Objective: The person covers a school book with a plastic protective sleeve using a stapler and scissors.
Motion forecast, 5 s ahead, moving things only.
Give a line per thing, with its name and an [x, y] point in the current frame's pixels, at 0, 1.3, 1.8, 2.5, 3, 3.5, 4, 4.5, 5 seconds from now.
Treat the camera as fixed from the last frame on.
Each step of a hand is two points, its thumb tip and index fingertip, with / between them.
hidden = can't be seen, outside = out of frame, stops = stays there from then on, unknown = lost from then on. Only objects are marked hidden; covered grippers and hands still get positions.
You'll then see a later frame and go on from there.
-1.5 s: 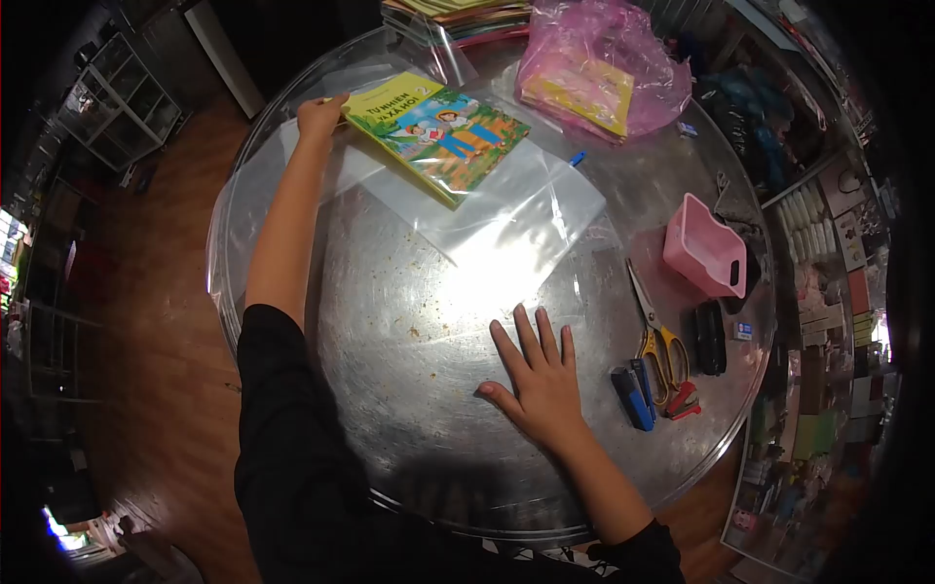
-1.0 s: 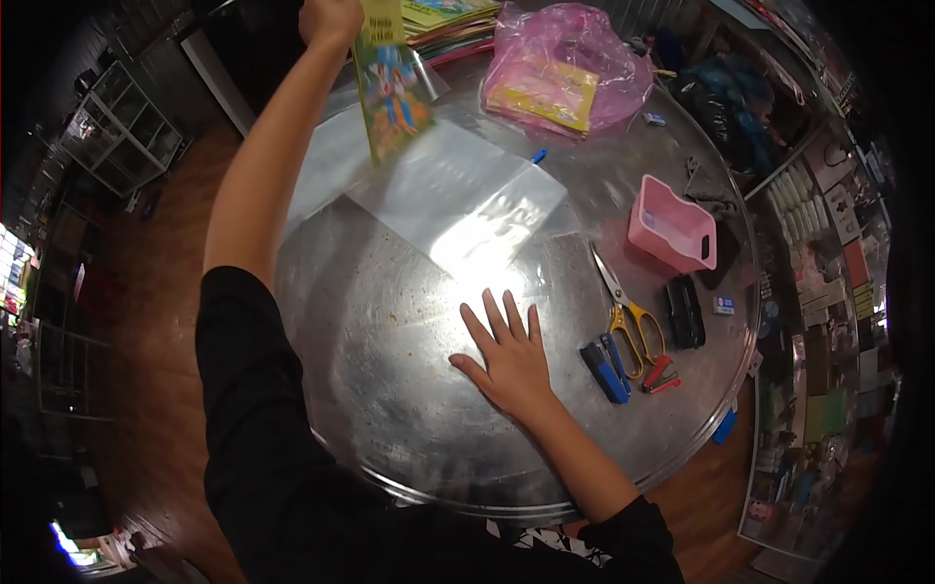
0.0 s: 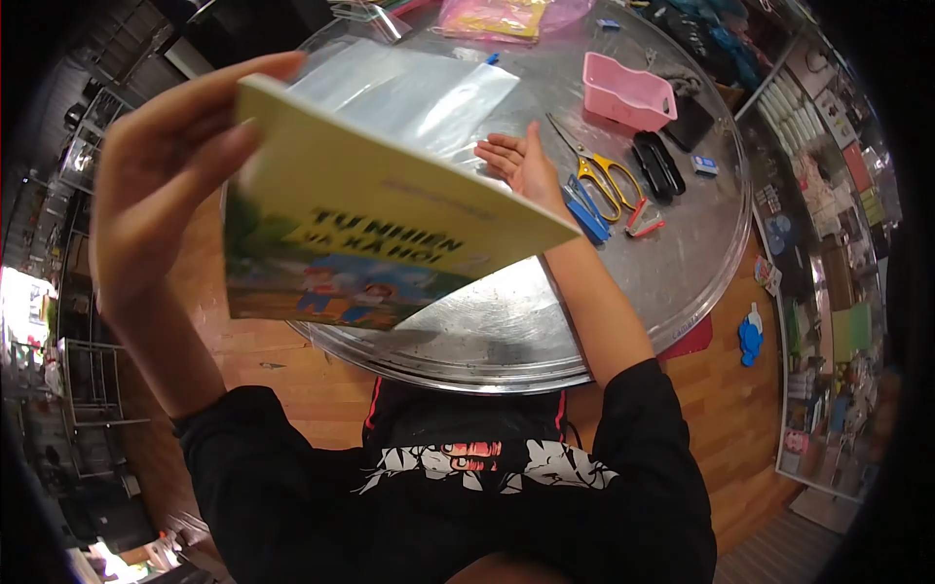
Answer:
yellow-green illustrated school book: [373, 234] [424, 249] [420, 251] [415, 259] stops
left hand: [245, 127]/[278, 60] [463, 222]/[437, 170] [467, 242]/[450, 189] [460, 245]/[447, 192] stops
right hand: [539, 124]/[489, 139] [530, 121]/[500, 136] [466, 166]/[467, 155] [470, 177]/[479, 153] [484, 164]/[492, 149] [479, 170]/[490, 151] stops

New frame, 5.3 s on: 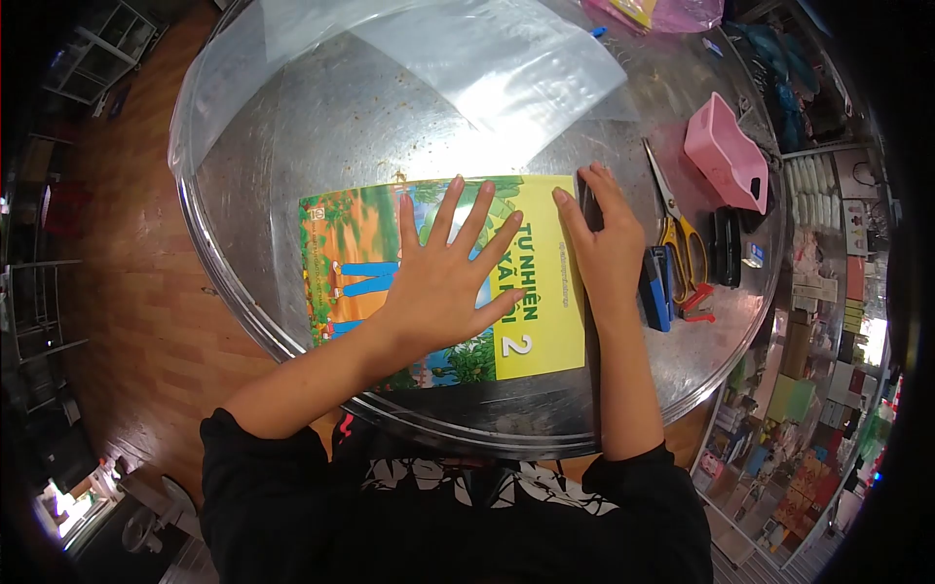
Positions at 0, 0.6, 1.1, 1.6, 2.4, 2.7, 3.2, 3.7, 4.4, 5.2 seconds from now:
clear plastic book sleeve: [441, 161] [441, 161] [440, 166] [455, 267] [433, 294] [442, 280] [446, 288] [447, 274] [444, 270] [441, 261]
left hand: [515, 291]/[516, 218] [376, 47]/[370, 18] [384, 38]/[371, 30] [399, 374]/[391, 365] [417, 418]/[406, 412] [410, 403]/[398, 392] [409, 413]/[406, 401] [406, 412]/[403, 401] [404, 425]/[396, 408] [406, 389]/[395, 363]
right hand: [567, 199]/[590, 176] [575, 199]/[588, 173] [583, 197]/[594, 176] [694, 200]/[667, 173] [554, 343]/[551, 317] [462, 455]/[458, 442] [465, 436]/[472, 389] [484, 417]/[484, 399] [515, 384]/[525, 367] [535, 373]/[540, 369]

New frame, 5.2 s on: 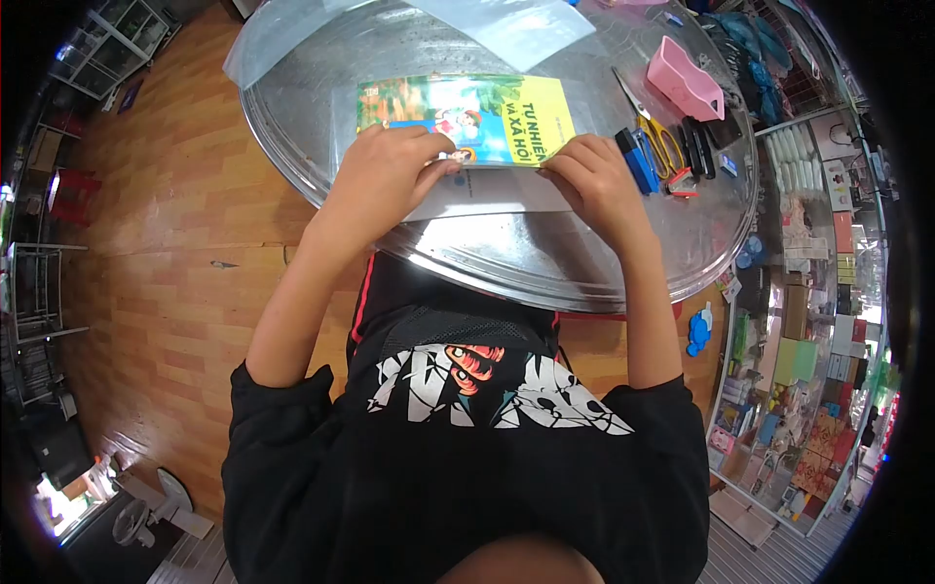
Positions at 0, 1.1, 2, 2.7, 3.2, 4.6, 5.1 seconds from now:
left hand: [452, 167]/[443, 153] [449, 178]/[453, 160] [434, 203]/[472, 216] [441, 190]/[465, 210] [437, 195]/[441, 218] [437, 198]/[432, 214] [435, 195]/[426, 223]
right hand: [552, 178]/[555, 168] [522, 198]/[524, 170] [512, 209]/[508, 191] [542, 215]/[544, 189] [594, 194]/[590, 176] [594, 192]/[583, 197] [518, 211]/[494, 215]

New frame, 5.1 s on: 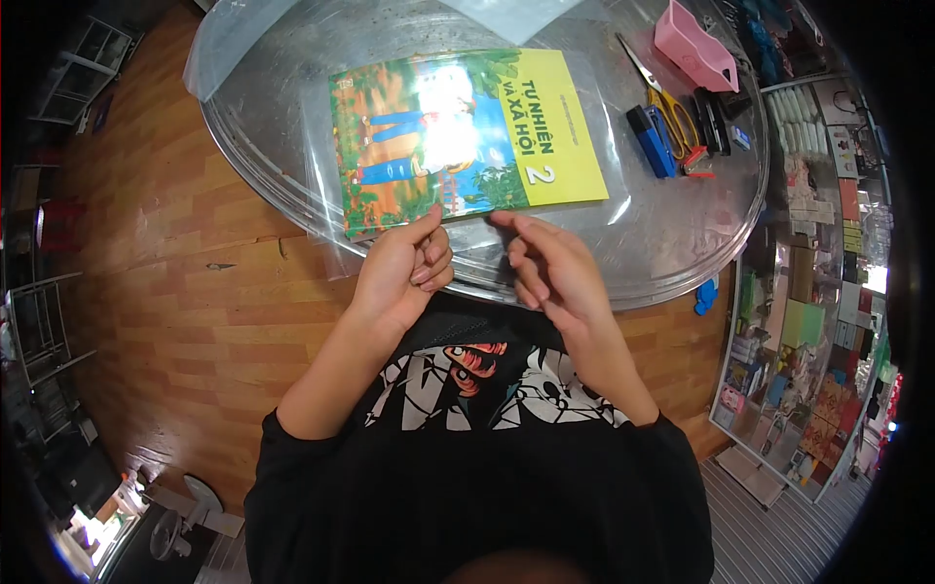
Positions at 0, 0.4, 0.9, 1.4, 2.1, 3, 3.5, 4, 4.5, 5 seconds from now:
yellow-green illustrated school book: [465, 136] [461, 133] [459, 133] [458, 132] [472, 127] [455, 125] [454, 135] [440, 153] [430, 161] [428, 161]
clear plastic book sleeve: [462, 139] [458, 136] [456, 136] [455, 135] [469, 129] [453, 128] [452, 137] [438, 154] [429, 163] [427, 163]
blue stapler: [652, 140] [652, 140] [652, 140] [652, 140] [652, 140] [656, 123] [575, 235] [513, 233] [529, 227] [522, 221]
left hand: [433, 204]/[426, 240] [432, 202]/[429, 233] [432, 200]/[427, 227] [455, 201]/[458, 228] [453, 194]/[448, 222] [451, 194]/[448, 230] [451, 193]/[456, 218] [455, 187]/[453, 222] [449, 178]/[439, 229] [447, 175]/[445, 214]
right hand: [529, 218]/[502, 221] [515, 197]/[507, 223] [512, 195]/[509, 222] [516, 193]/[516, 219] [672, 167]/[656, 162] [648, 116]/[670, 113] [597, 185]/[555, 206] [515, 194]/[496, 216] [524, 175]/[507, 219] [519, 169]/[503, 214]

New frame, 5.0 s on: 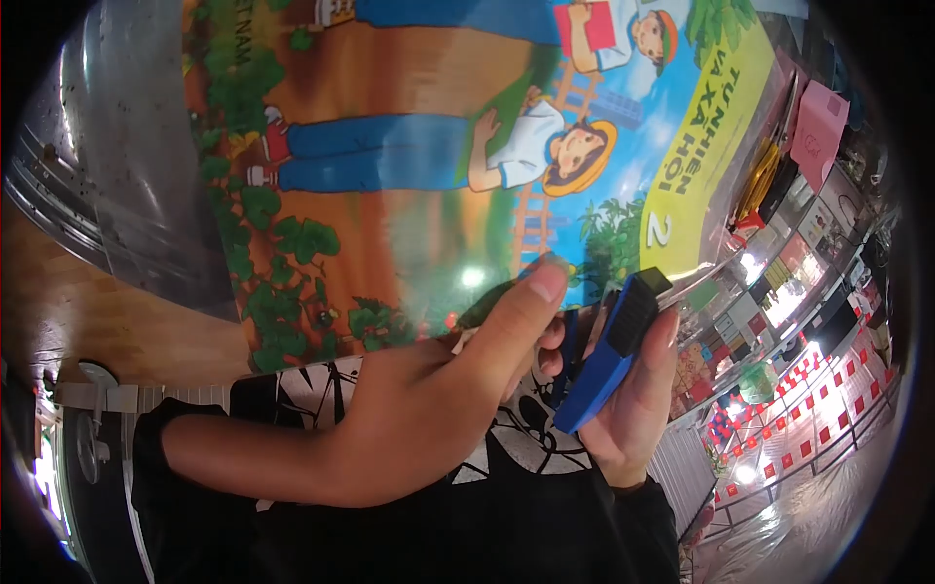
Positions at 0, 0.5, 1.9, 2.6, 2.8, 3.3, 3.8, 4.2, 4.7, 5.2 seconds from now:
yellow-green illustrated school book: [497, 131] [484, 147] [672, 303] [708, 311] [707, 299] [694, 295] [591, 318] [538, 461] [681, 525] [681, 239]
clear plastic book sleeve: [489, 134] [477, 150] [641, 237] [680, 256] [677, 245] [654, 222] [588, 272] [411, 449] [660, 478] [650, 184]
blue stapler: [606, 350] [590, 340] [711, 272] stops
left hand: [547, 232]/[524, 374] [545, 257]/[526, 354] [503, 341]/[522, 303] [546, 335]/[568, 310] [539, 331]/[567, 307] [530, 322]/[565, 307] [558, 323]/[642, 337] [660, 357]/[716, 340] unknown
right hand: [674, 319]/[570, 281] [647, 303]/[569, 274] [710, 287]/[732, 281] [680, 299]/[704, 293] [654, 301]/[676, 287] [677, 289]/[690, 271] [725, 295]/[730, 264] [763, 317]/[774, 295] [760, 384]/[777, 289] [756, 39]/outside

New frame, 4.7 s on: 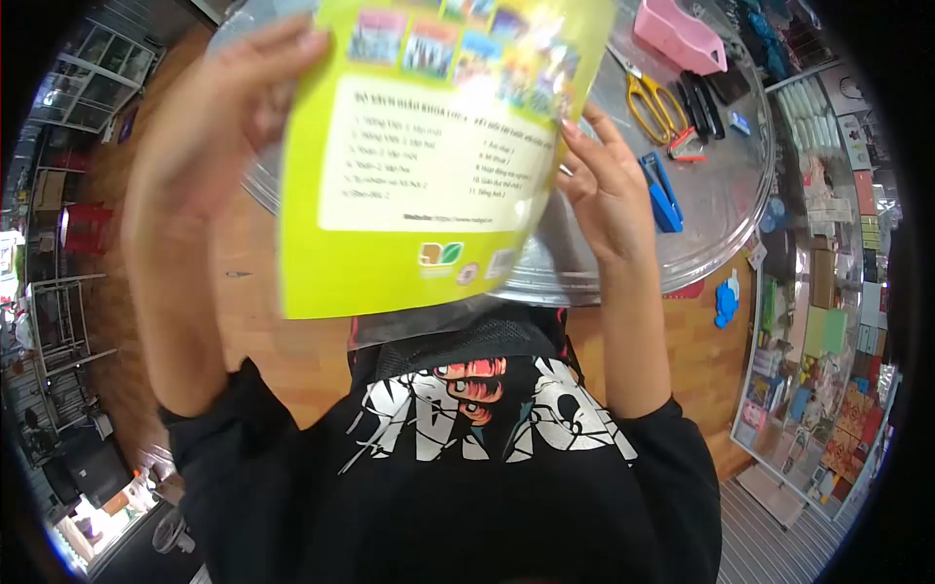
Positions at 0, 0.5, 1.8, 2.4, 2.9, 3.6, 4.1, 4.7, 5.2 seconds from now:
yellow-green illustrated school book: [435, 153] [451, 134] [459, 130] [459, 130] [460, 124] [463, 119] [466, 126] [457, 121] [454, 121]
clear plastic book sleeve: [435, 168] [455, 138] [458, 137] [465, 137] [462, 127] [465, 122] [467, 129] [458, 124] [455, 124]
left hand: [312, 45]/[348, 41] [441, 200]/[451, 199] [453, 189]/[456, 163] [472, 240]/[470, 173] [455, 201]/[456, 149] [452, 185]/[456, 154] [440, 203]/[448, 192] [449, 209]/[457, 194] [461, 217]/[458, 198]
right hand: [576, 121]/[560, 98] [460, 61]/[464, 43] [497, 261]/[489, 236] [535, 215]/[533, 179] [547, 191]/[546, 164] [564, 191]/[557, 172] [536, 217]/[535, 174] [514, 263]/[517, 236] [524, 170]/[505, 167]

